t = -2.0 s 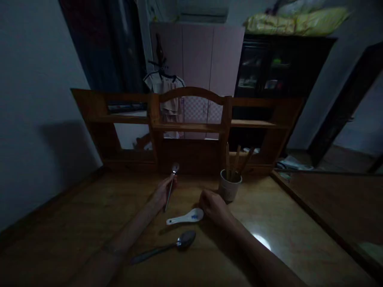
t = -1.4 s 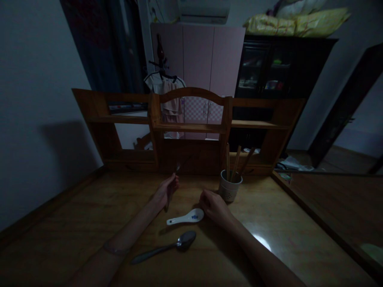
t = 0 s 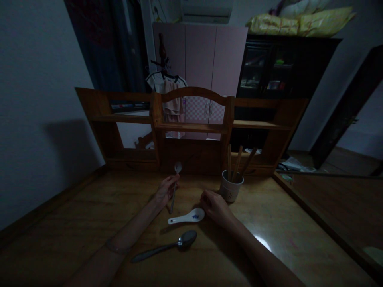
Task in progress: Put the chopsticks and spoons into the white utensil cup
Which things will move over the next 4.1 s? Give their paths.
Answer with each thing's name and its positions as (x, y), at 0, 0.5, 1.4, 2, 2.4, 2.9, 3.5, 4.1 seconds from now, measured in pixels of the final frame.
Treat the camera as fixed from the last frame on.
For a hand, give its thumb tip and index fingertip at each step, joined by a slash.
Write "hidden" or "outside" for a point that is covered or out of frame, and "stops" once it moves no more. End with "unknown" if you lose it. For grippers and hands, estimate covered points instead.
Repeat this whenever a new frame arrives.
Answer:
small metal spoon: (175, 185) (174, 185) (187, 181) (234, 136) (227, 156) (223, 168) hidden hidden
left hand: (180, 177)/(178, 178) (178, 177)/(178, 178) (188, 185)/(188, 186) (178, 175)/(183, 182) (176, 176)/(179, 180) stops
right hand: (204, 201)/(203, 203) (204, 201)/(203, 203) (188, 175)/(189, 178) (246, 116)/(245, 119) (234, 139)/(233, 143) (219, 154)/(221, 159) (216, 160)/(219, 164) (215, 162)/(217, 157)

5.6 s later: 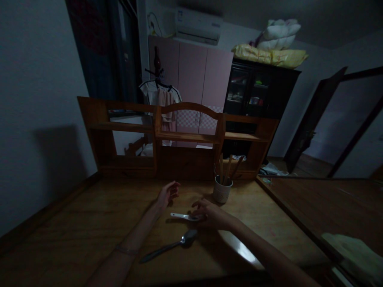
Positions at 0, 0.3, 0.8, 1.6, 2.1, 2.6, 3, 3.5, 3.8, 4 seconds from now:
white ceramic spoon: (187, 217) (187, 216) (229, 166) (223, 177) (222, 181) stops
large metal spoon: (172, 246) (172, 246) (172, 246) (172, 246) (172, 246) (172, 246) (172, 246) (170, 247) (177, 236) (201, 213)
right hand: (197, 229)/(190, 218) (199, 220)/(191, 218) (233, 162)/(234, 160) (222, 175)/(227, 174) (220, 182)/(223, 182) (220, 181)/(221, 181) (219, 173)/(218, 172) (201, 234)/(190, 233) (200, 228)/(198, 226) (213, 209)/(213, 206)

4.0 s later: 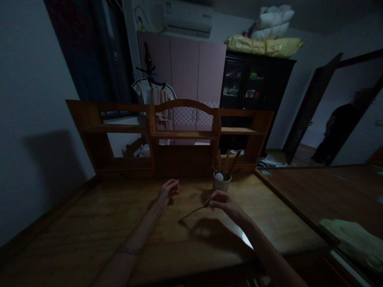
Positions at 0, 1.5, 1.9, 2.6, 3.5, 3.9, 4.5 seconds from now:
large metal spoon: (200, 209) (228, 167) (229, 171) (225, 171) (224, 174) hidden hidden
left hand: (179, 183)/(178, 184) (219, 191)/(222, 181) (219, 191)/(222, 180) (217, 192)/(222, 180) (216, 193)/(222, 181) (217, 188)/(221, 178) (222, 176)/(222, 175)
right hand: (211, 204)/(211, 201) (233, 159)/(229, 157) (232, 163)/(227, 163) (230, 167)/(224, 167) (228, 176)/(225, 168) (255, 168)/(255, 161) (226, 196)/(229, 174)

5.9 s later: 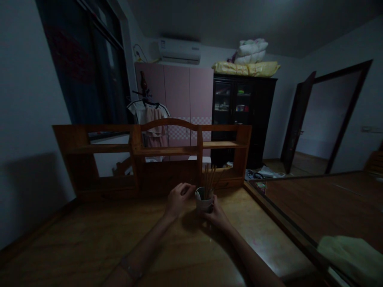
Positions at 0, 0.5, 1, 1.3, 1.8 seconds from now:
white utensil cup: (204, 202) (203, 201) (194, 207) (193, 208) (194, 205)
bunch of wooden chopsticks: (209, 181) (206, 183) (184, 188) (180, 190) (180, 193)
left hand: (193, 188)/(193, 189) (186, 199)/(186, 192) (192, 209)/(191, 195) (191, 209)/(191, 194) (194, 209)/(190, 195)
right hand: (202, 213)/(207, 196) (200, 214)/(204, 197) (193, 222)/(195, 198) (192, 224)/(194, 199) (197, 218)/(197, 197)

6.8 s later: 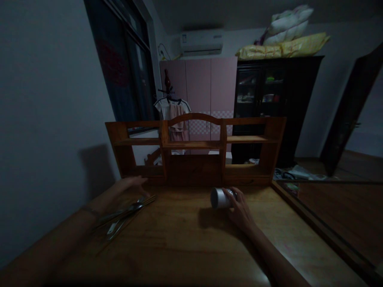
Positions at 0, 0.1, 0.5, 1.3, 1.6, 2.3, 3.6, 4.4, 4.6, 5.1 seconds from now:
white utensil cup: (221, 199) (221, 198) (229, 196) (224, 207) (221, 211) (220, 209) (220, 204) stops
right hand: (233, 207)/(225, 191) (232, 208)/(226, 190) (228, 204)/(237, 187) (219, 210)/(224, 190) (217, 214)/(218, 193) (217, 213)/(219, 194) (215, 220)/(216, 203) stops

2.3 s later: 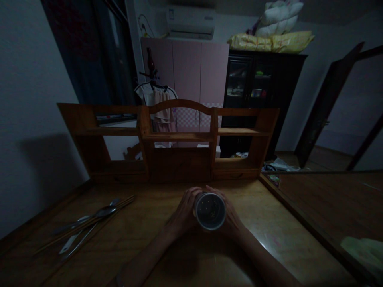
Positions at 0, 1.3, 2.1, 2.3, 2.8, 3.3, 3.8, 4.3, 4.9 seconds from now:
white utensil cup: (210, 210) (210, 204) (210, 202) stops
left hand: (203, 210)/(204, 193) (212, 221)/(207, 194) stops
right hand: (207, 214)/(210, 193) (204, 223)/(205, 202) (204, 223)/(204, 203) (204, 222)/(205, 203) (204, 222)/(205, 203) (204, 222)/(203, 203) (205, 224)/(204, 204) (205, 223)/(204, 202) (205, 222)/(207, 197)

